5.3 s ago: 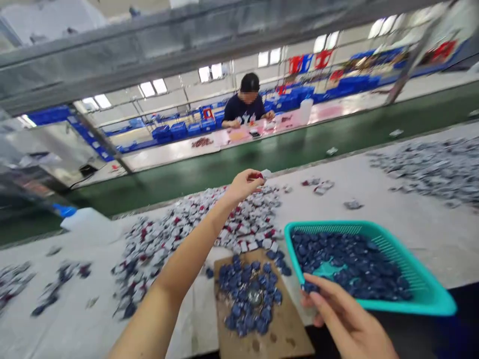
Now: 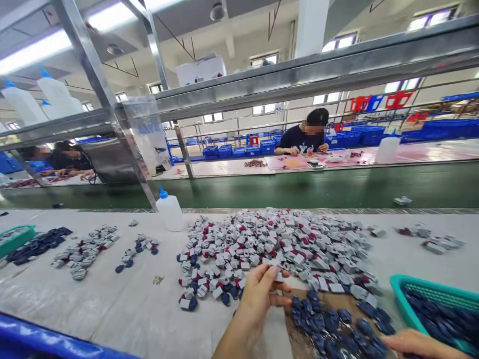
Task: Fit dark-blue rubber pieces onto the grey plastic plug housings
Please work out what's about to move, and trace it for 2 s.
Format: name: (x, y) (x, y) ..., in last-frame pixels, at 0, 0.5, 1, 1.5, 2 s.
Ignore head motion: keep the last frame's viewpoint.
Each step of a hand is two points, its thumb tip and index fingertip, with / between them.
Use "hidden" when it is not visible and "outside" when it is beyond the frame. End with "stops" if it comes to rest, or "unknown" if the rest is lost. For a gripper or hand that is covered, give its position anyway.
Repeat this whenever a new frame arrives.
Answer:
grey plastic plug housing: (274, 267) (282, 301) (286, 301) (285, 300) (288, 303)
dark-blue rubber piece: hidden (353, 324) (354, 345) (346, 348) outside
left hand: (282, 265)/(283, 271) (291, 306)/(285, 298) (292, 308)/(286, 298) (287, 304)/(282, 304) (291, 307)/(284, 308)

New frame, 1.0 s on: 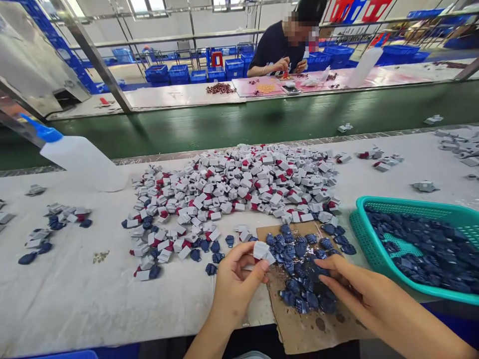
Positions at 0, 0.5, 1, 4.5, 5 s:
left hand: (271, 260)/(262, 246) (266, 259)/(258, 253) (272, 263)/(261, 258) unknown

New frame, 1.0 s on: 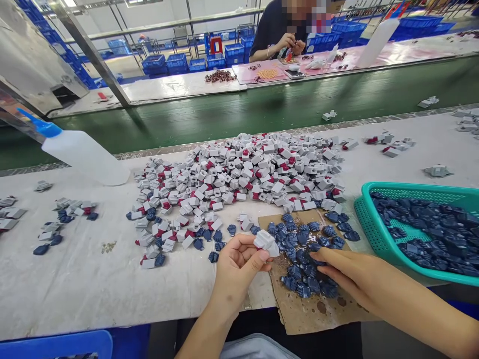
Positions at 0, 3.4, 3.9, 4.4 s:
grey plastic plug housing: hidden hidden (249, 139) (255, 234)

